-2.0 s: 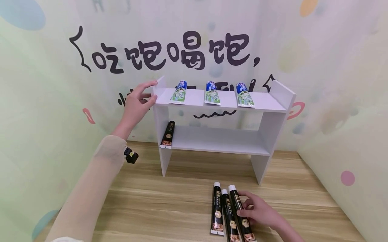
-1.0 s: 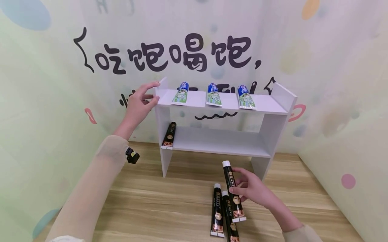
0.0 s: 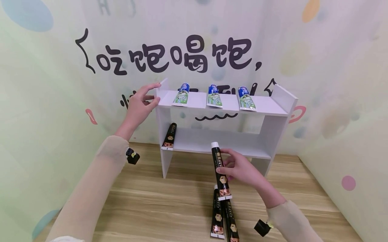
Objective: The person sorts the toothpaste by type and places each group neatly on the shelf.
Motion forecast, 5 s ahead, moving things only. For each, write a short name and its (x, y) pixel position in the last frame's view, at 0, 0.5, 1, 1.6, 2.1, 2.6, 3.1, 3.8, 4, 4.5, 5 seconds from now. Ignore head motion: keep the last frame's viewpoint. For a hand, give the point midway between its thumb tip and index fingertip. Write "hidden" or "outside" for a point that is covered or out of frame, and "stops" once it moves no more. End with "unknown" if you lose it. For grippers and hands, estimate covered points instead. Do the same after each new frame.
black toothpaste tube: (220, 171) (214, 163) (207, 153) (198, 142) (193, 137) (193, 135) (197, 133) (195, 136) stops
right hand: (217, 160) (211, 151) (205, 141) (197, 131) (194, 127) (192, 124) (195, 127) (193, 130) (193, 131) (193, 136) (193, 138)

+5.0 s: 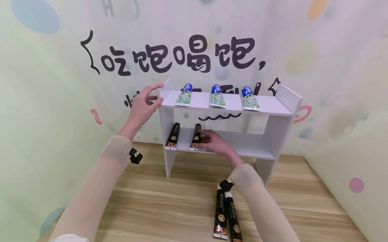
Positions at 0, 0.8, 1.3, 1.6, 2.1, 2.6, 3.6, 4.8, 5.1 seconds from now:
right hand: (196, 138) (196, 138) (202, 136) (210, 144) (223, 166) (230, 184) (230, 206) (229, 206) (229, 203)

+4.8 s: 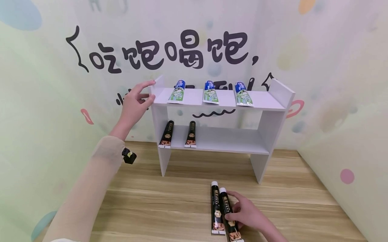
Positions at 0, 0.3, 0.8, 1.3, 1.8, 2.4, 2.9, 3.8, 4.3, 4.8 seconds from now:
black toothpaste tube: (229, 216) (229, 214) (228, 207) (230, 196) (232, 185) (229, 169) (225, 155) (220, 137) (218, 134) (217, 134)
right hand: (224, 203) (225, 200) (225, 193) (226, 182) (229, 172) (227, 157) (224, 143) (220, 129) (218, 127) (217, 127)

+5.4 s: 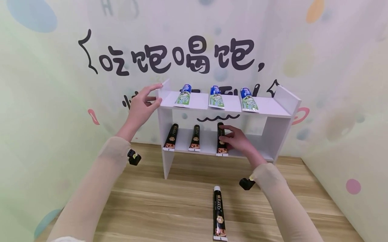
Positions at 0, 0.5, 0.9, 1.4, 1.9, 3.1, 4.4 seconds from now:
right hand: (219, 132) (220, 135) (220, 136) (223, 139) (223, 139) (222, 139) (228, 145)

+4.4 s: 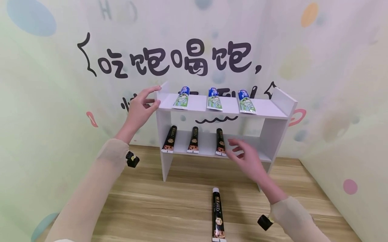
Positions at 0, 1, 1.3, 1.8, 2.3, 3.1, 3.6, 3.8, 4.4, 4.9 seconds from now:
right hand: (226, 146) (226, 169) (225, 173) (223, 180) (219, 188) (215, 199) (213, 201) (211, 201) stops

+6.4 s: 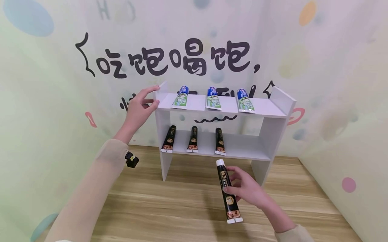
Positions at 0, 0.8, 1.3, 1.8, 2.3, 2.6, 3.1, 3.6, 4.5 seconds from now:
black toothpaste tube: (227, 192) (238, 168) (243, 156) (244, 147) (243, 144) (243, 144) (244, 142) (243, 145) (244, 146)
right hand: (223, 178) (236, 156) (241, 144) (243, 138) (244, 134) (242, 134) (241, 135) (240, 140) (240, 148)

